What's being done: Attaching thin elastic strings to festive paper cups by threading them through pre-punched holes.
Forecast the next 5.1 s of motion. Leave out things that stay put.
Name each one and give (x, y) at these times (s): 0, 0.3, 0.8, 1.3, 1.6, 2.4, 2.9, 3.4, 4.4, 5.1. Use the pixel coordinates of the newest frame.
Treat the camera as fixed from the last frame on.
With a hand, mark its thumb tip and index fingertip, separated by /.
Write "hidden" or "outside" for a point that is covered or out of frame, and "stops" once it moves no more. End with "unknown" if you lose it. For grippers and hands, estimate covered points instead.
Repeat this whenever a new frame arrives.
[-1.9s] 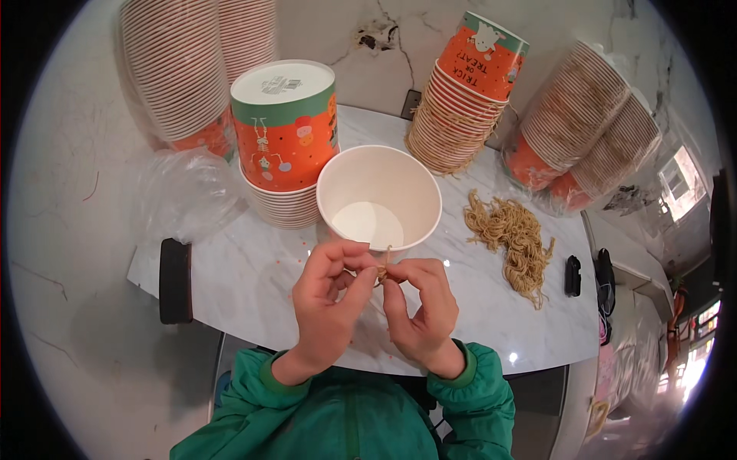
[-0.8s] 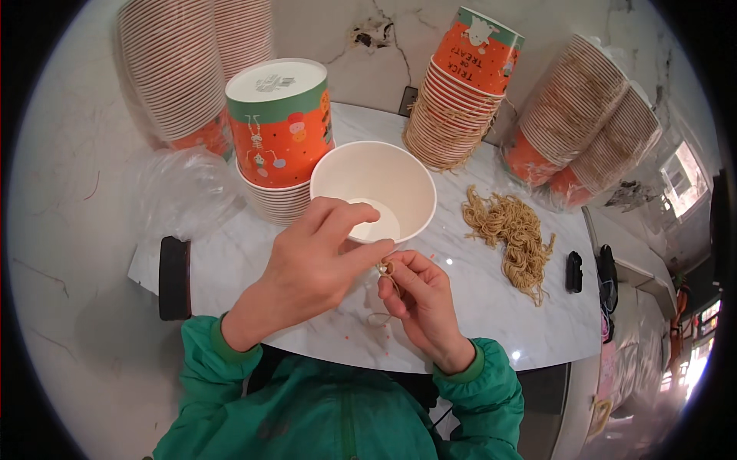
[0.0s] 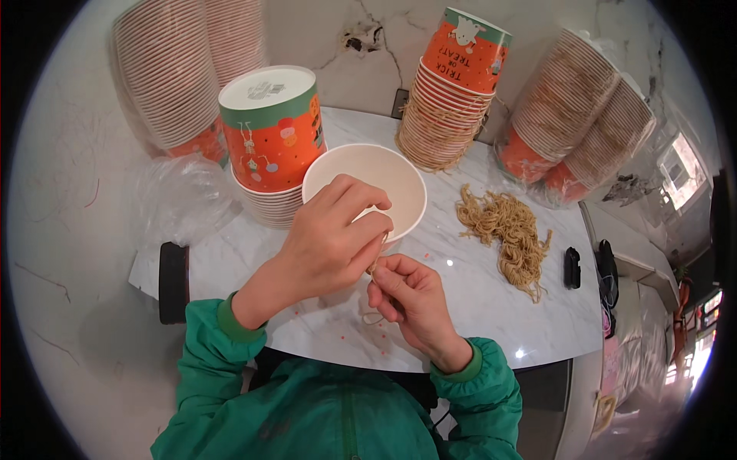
orange and green Halloween paper cup: (368, 190) (368, 190) (368, 190) (368, 190) (368, 190) (362, 193) (376, 246) (388, 290) (389, 207) (389, 207)
thin tan elastic string: (374, 266) (372, 265) (372, 263) (370, 277) (374, 292) (357, 310) (425, 200) (439, 235) (454, 225) (439, 227)
left hand: (368, 236)/(381, 228) (372, 226)/(378, 221) (357, 222)/(365, 215) (351, 284)/(378, 270) (359, 285)/(382, 272) (353, 265)/(367, 234) (334, 196)/(348, 175) (374, 381)/(394, 349) (415, 304)/(423, 267) (344, 287)/(352, 280)
right hand: (380, 268)/(369, 267) (379, 270)/(368, 272) (377, 276)/(372, 282) (375, 294)/(364, 298) (376, 304)/(373, 302) (356, 361)/(354, 355) (471, 209)/(466, 209) (434, 220)/(431, 226) (486, 218)/(473, 219) (464, 228)/(454, 231)

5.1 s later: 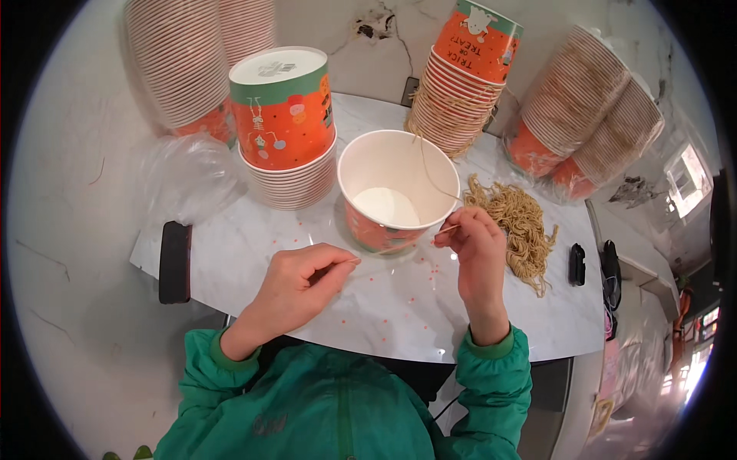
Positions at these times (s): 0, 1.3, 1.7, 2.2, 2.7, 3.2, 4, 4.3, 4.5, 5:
orange and green Halloween paper cup: (395, 191) (368, 180) (370, 179) (374, 181) (369, 183) (367, 185) (363, 195) stops
thin tan elastic string: (444, 213) (425, 211) (428, 188) (433, 191) (432, 191) (430, 198) (426, 196) (426, 196) (428, 196) (422, 199)
left hand: (346, 270)/(354, 263) (376, 229)/(393, 214) (390, 228)/(403, 211) (401, 221)/(402, 212) (406, 241)/(391, 246) (398, 245)/(399, 241) (381, 217)/(390, 208) (384, 222)/(393, 211) (389, 227)/(397, 220) (360, 222)/(360, 218)
right hand: (469, 215)/(460, 218) (410, 247)/(417, 248) (412, 238)/(418, 245) (417, 250)/(421, 246) (420, 252)/(422, 236) (406, 253)/(414, 238) (404, 247)/(409, 248) (404, 246)/(408, 246) (402, 242)/(407, 241) (411, 253)/(403, 244)

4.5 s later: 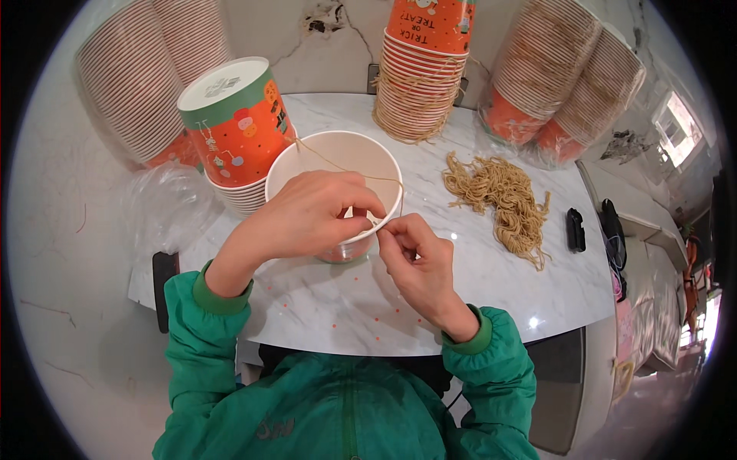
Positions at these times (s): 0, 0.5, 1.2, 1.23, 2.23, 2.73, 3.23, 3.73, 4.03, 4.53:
orange and green Halloween paper cup: (336, 193) (329, 191) (313, 180) stops
thin tan elastic string: (400, 184) (392, 188) (384, 213) (384, 213) (386, 213) (380, 217) (373, 210) (343, 186) (337, 180) (324, 195)
left hand: (362, 224)/(371, 215) (329, 224)/(329, 220) (361, 247)/(365, 243) (362, 247)/(365, 242) (362, 242)/(354, 241) (347, 232)/(343, 234) (338, 232)/(337, 232) (318, 237)/(314, 229) (309, 238)/(303, 231) (305, 232)/(298, 227)
right hand: (380, 236)/(385, 234) (392, 245)/(383, 237) (367, 244)/(358, 235) (368, 242)/(361, 232) (371, 241)/(367, 234) (373, 244)/(372, 230) (353, 241)/(352, 234) (335, 228)/(322, 217) (324, 226)/(317, 217) (329, 227)/(327, 220)

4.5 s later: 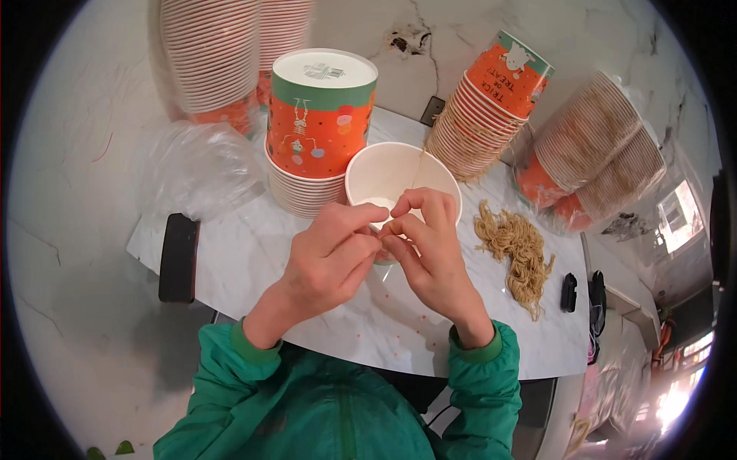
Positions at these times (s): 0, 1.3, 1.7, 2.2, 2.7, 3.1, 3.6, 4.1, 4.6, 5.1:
thin tan elastic string: (398, 213) (400, 230) (402, 229) (405, 226) (413, 224) (416, 227) (419, 231) (418, 232) (425, 228) (433, 231)
left hand: (369, 241)/(372, 236) (369, 257)/(365, 241) (373, 254)/(371, 245) (379, 253)/(380, 246) (385, 249)/(404, 239) (392, 241)/(401, 234) (385, 226)/(392, 220) (384, 227)/(390, 219) (392, 267)/(414, 260) (395, 265)/(410, 258)
right hand: (390, 243)/(393, 237) (388, 268)/(392, 251) (400, 264)/(400, 249) (401, 262)/(404, 250) (412, 264)/(414, 254) (409, 263)/(410, 257) (404, 267)/(405, 264) (402, 272)/(404, 271) (415, 272)/(420, 268) (405, 279)/(421, 253)

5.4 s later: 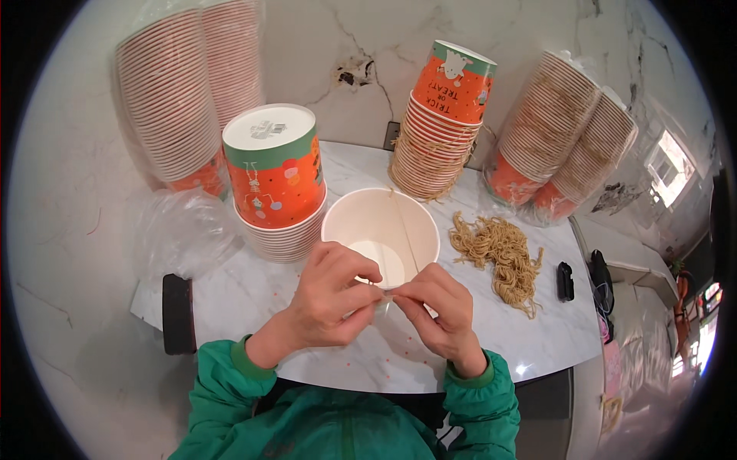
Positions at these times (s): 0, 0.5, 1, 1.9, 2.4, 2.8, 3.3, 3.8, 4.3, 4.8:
orange and green Halloween paper cup: (380, 240) (380, 240) (380, 240) (430, 35) (461, 50) (455, 75) (456, 81) stops
orange and green Halloween paper cup: (274, 167) (274, 167) (274, 167) (274, 167) (274, 167) (274, 167) (274, 167) (271, 168) (344, 63) (452, 165)
thin tan elastic string: (411, 260) (419, 275) (420, 270) hidden hidden hidden hidden hidden hidden hidden
left hand: (367, 301)/(373, 295) (355, 287)/(369, 276) (345, 283)/(364, 265) (316, 267)/(324, 252) (322, 270)/(331, 254) (331, 270)/(338, 252) (340, 273)/(348, 257) (338, 263)/(332, 248) (330, 258)/(322, 251) (334, 256)/(334, 231)
right hand: (400, 297)/(395, 289) (453, 270)/(456, 267) (399, 334)/(394, 306) (472, 50)/(466, 64) (490, 78)/(480, 84) (483, 108)/(477, 118) (363, 135)/(360, 120) (295, 153)/(292, 143) (431, 48)/(424, 40) (484, 205)/(469, 186)

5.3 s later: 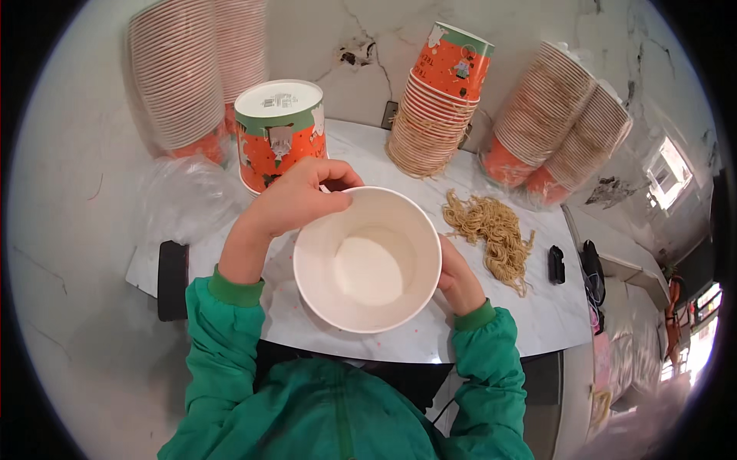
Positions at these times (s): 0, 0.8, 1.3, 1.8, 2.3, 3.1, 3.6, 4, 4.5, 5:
orange and green Halloween paper cup: (367, 260) (372, 256) (374, 252) (356, 268) (362, 263) (388, 219) (375, 212) stops
thin tan elastic string: hidden hidden hidden hidden hidden (496, 230) (499, 205) (493, 203) (502, 189) (379, 205)
left hand: (351, 202)/(359, 196) (344, 214)/(352, 205) (347, 209)/(352, 202) (341, 207)/(344, 196) (352, 197)/(345, 201) (378, 278)/(406, 262) (394, 263)/(415, 237) (388, 255)/(409, 230) (383, 239)/(398, 221) (371, 209)/(380, 191)
right hand: (411, 234)/(397, 235) (426, 233)/(417, 215) (427, 231)/(418, 214) (407, 257)/(409, 242) (422, 251)/(420, 239) (496, 226)/(496, 226) (499, 198)/(500, 198) (495, 198)/(495, 197) (503, 172)/(501, 173) (388, 196)/(390, 195)

